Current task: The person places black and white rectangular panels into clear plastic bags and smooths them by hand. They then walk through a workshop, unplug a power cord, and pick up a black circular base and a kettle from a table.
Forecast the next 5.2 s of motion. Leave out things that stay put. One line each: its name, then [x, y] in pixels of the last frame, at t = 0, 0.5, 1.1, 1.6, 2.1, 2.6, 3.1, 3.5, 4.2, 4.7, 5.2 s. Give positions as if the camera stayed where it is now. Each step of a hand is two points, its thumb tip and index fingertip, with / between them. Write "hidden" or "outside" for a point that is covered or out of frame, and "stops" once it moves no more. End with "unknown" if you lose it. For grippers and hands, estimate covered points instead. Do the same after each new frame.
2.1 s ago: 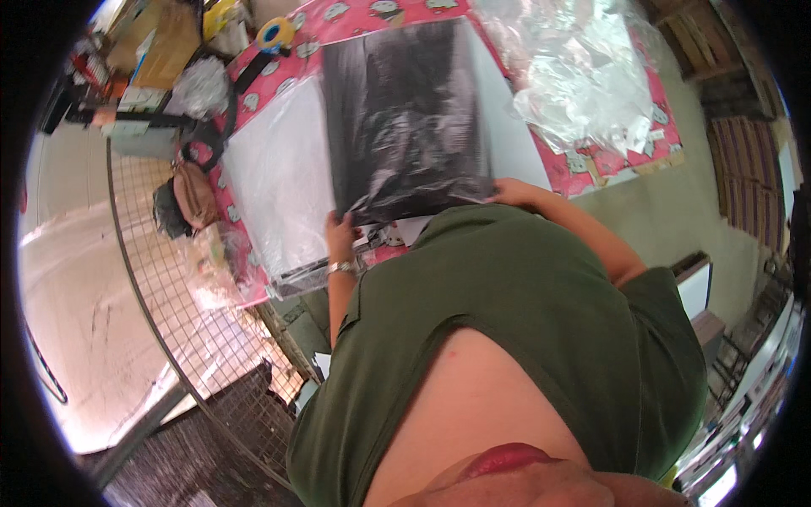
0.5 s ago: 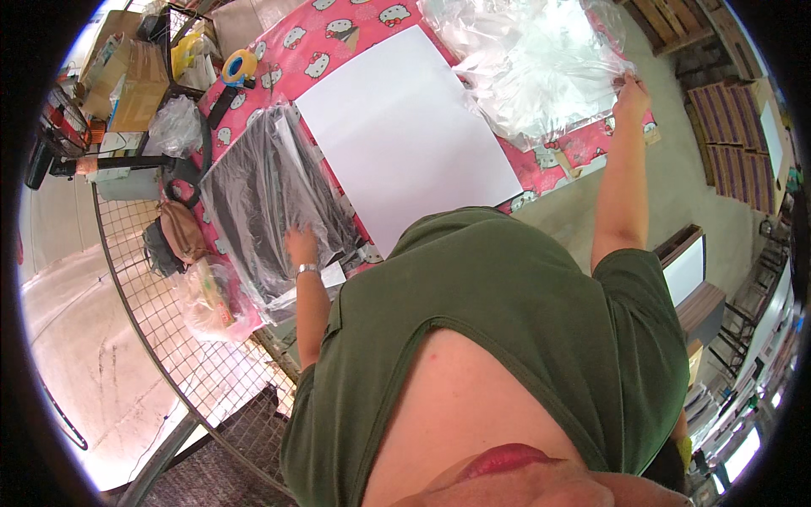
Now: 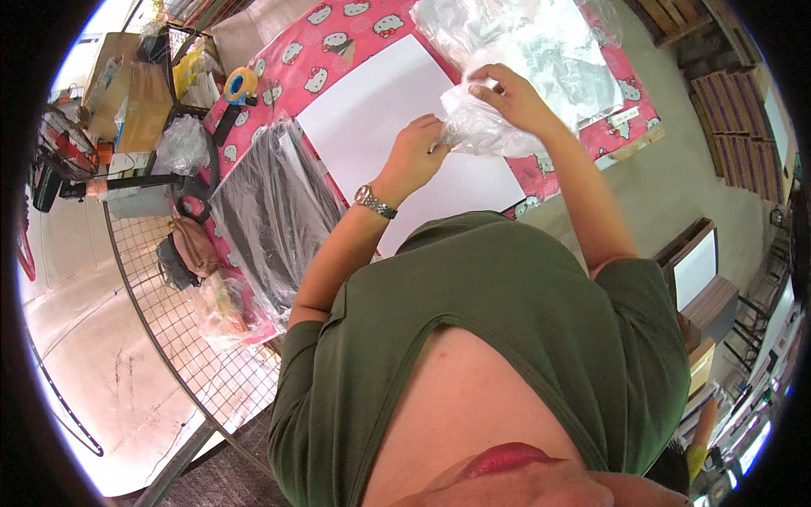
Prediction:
clear plastic bag: [488, 117] [451, 171] [370, 185] [404, 172] [406, 159] [355, 173] [350, 174] [348, 176] [340, 173] [372, 126] [363, 98]
left hand: [454, 148]/[449, 137] [392, 198]/[398, 186] [264, 273]/[257, 261] [329, 177]/[322, 163] [354, 149]/[346, 143] [252, 196]/[265, 180] [276, 197]/[279, 181] [237, 194]/[252, 180] [235, 195]/[250, 178] [262, 176]/[282, 165] [285, 150]/[287, 144]
right hand: [481, 101]/[482, 86] [453, 165]/[444, 135] [608, 45]/[615, 38] [395, 130]/[385, 119] [377, 83]/[376, 94] [428, 128]/[425, 134] [434, 82]/[429, 90] [446, 131]/[438, 121] [430, 119]/[429, 119] [438, 50]/[428, 50] [416, 42]/[402, 37]

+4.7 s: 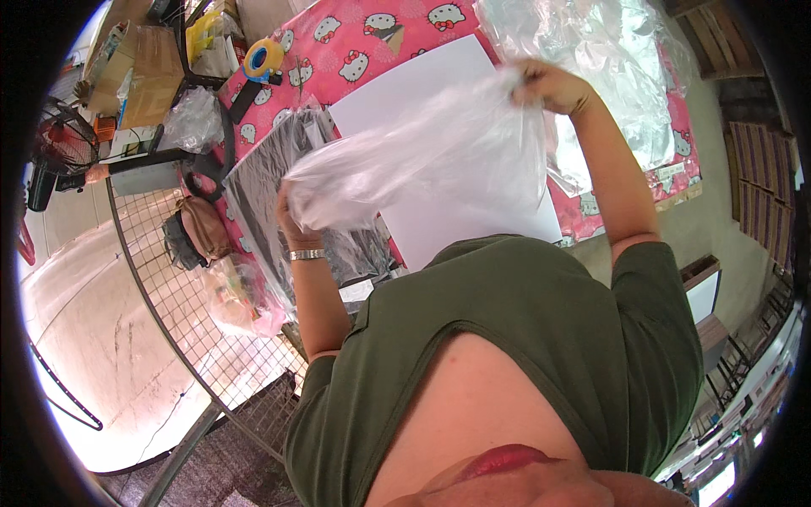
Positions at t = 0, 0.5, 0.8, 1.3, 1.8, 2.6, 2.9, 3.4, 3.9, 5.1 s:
white rectangular panel: [444, 155] [444, 155] [444, 155] [432, 143] [431, 149] [408, 179] [406, 187] [398, 184] [302, 225] [296, 218]
clear plastic bag: [424, 152] [409, 104] [405, 99] [406, 105] [411, 113] [400, 161] [395, 162] [396, 181] [302, 223] [296, 218]
left hand: [288, 185]/[311, 172] [311, 144]/[313, 136] [328, 125]/[326, 122] [277, 145]/[282, 143] [318, 160]/[329, 153] [369, 262]/[374, 261] [350, 285]/[354, 281] [358, 292]/[368, 299] [303, 317]/[287, 317] [385, 208]/[380, 203]
right hand: [518, 83]/[502, 76] [479, 49]/[461, 37] [470, 46]/[464, 31] [505, 29]/[489, 28] [535, 79]/[518, 71] [491, 215]/[484, 194] [498, 165]/[496, 157] [508, 234]/[511, 230] [391, 264]/[384, 255] [587, 115]/[581, 106]

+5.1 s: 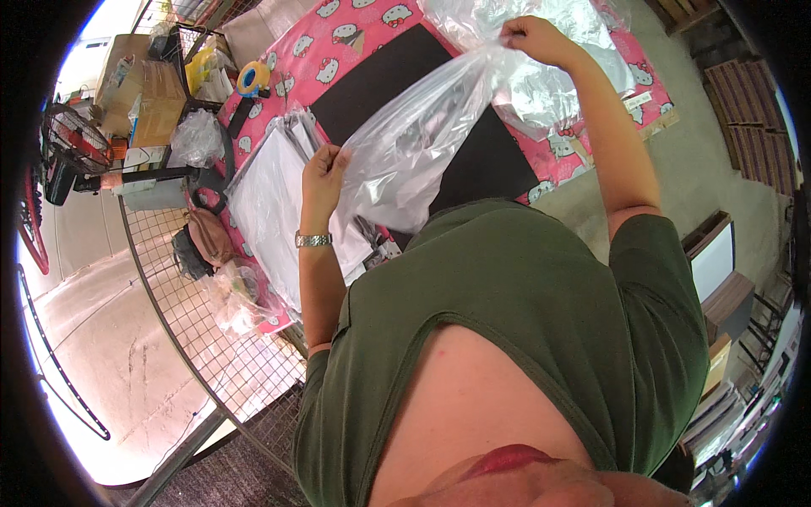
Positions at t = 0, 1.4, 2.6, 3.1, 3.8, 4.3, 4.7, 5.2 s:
clear plastic bag: [418, 139] [347, 252] [421, 392] [414, 396] [400, 412] [429, 418] [418, 412] [406, 372]
left hand: [351, 159]/[347, 156] [343, 360]/[333, 352] [405, 401]/[400, 394] [394, 413]/[389, 407] [389, 423]/[385, 423] [390, 452]/[395, 442] [382, 459]/[383, 451] [391, 434]/[391, 418]
right hand: [513, 45]/[508, 41] [359, 57]/[355, 57] [384, 385]/[369, 381] [382, 380]/[385, 373] [355, 408]/[362, 404] [458, 372]/[455, 369] [434, 323]/[429, 320] [380, 249]/[385, 247]

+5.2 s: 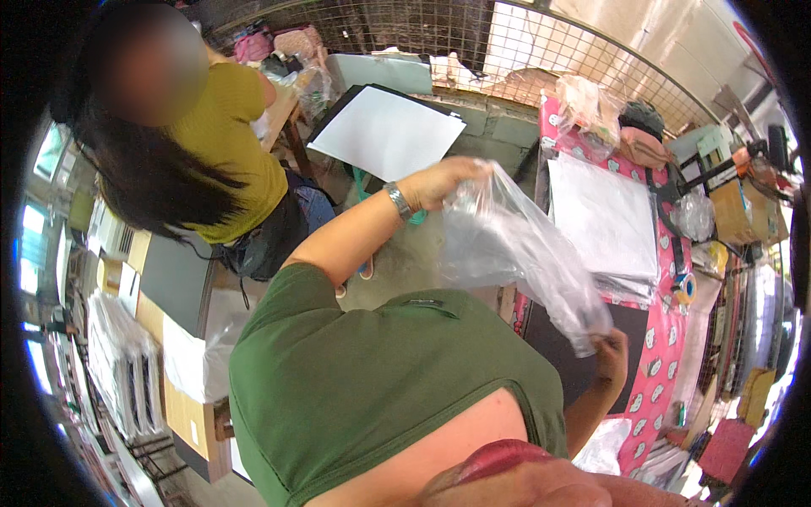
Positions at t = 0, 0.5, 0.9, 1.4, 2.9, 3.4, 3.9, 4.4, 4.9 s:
clear plastic bag: [526, 253] [531, 283] [513, 288] [530, 281] [498, 329] [490, 351] [579, 355] [613, 360] [620, 365]
clear plastic bag: hidden hidden hidden hidden [432, 242] [433, 243] [492, 308] [549, 280] [558, 282]
left hand: [490, 182]/[495, 192] [474, 234]/[481, 236] [455, 223]/[464, 226] [448, 226]/[463, 230] [411, 263]/[422, 260] [424, 260]/[434, 255] [561, 264]/[556, 266] [624, 282]/[619, 283] [633, 311]/[637, 304]
right hand: [611, 330]/[601, 324] [622, 331]/[618, 321] [597, 339]/[591, 330] [599, 338]/[593, 325] [587, 385]/[590, 356] [578, 416]/[592, 384] [606, 407]/[612, 399] [610, 416]/[613, 410] [607, 419]/[615, 422]

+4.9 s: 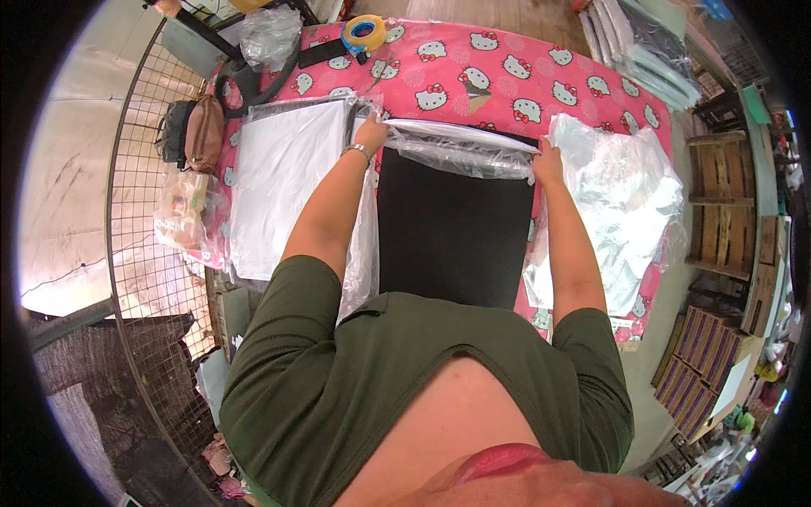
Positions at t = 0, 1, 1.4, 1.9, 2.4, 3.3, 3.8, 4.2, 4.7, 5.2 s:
black rectangular panel: [454, 215] [447, 208] [450, 217] [431, 227] [283, 220] [307, 245] stops
clear plastic bag: [459, 146] [455, 159] [450, 218] [430, 228] [282, 217] [307, 245] stops
clear plastic bag: [360, 253] [343, 262] [316, 328] [365, 336] [314, 337] [403, 321] [425, 302] [429, 285] [446, 276] [522, 353]
left hand: [385, 127]/[376, 115] [358, 177]/[354, 179] [360, 304]/[360, 310] [349, 284]/[339, 278] [240, 296]/[231, 288] [405, 275]/[408, 250] [422, 249]/[413, 223] [412, 240]/[403, 222] [409, 245]/[413, 216] [515, 226]/[526, 220]
right hand: [537, 154]/[542, 137] [538, 189]/[529, 179] [521, 305]/[517, 299] [488, 316]/[489, 319] [353, 261]/[353, 263] [447, 284]/[443, 279] [449, 237]/[449, 238] [462, 217]/[454, 230] [482, 201]/[474, 208] [547, 409]/[543, 393]

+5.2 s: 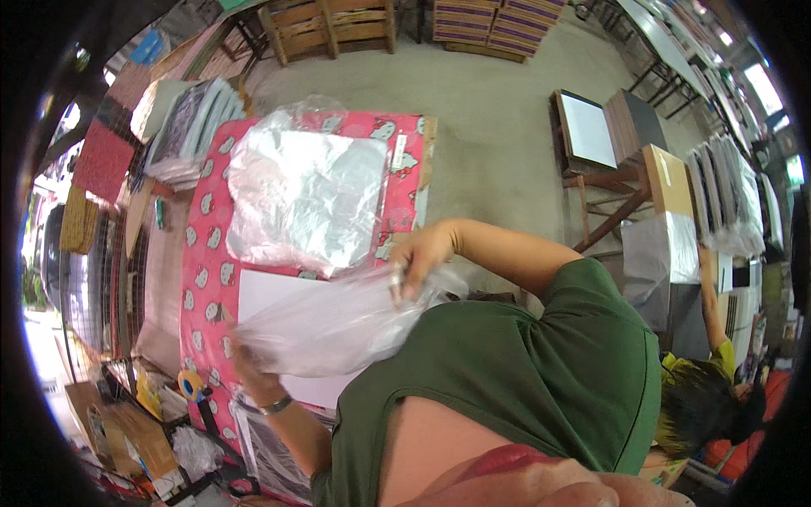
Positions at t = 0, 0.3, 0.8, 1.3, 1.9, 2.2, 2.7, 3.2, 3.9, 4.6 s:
clear plastic bag: [340, 323] [455, 218] [559, 110] [590, 65] [599, 17] outside [597, 1] outside outside outside
left hand: [238, 336]/[241, 322] [364, 281]/[373, 280] [489, 155]/[484, 153] [552, 41]/[549, 50] outside/[560, 4] outside outside outside outside outside
right hand: [407, 286]/[393, 290] [509, 129]/[499, 125] [603, 69]/[596, 69] [642, 86]/[637, 83] [633, 29]/[632, 28] [608, 15]/[606, 16] [629, 21]/[629, 21] outside outside outside

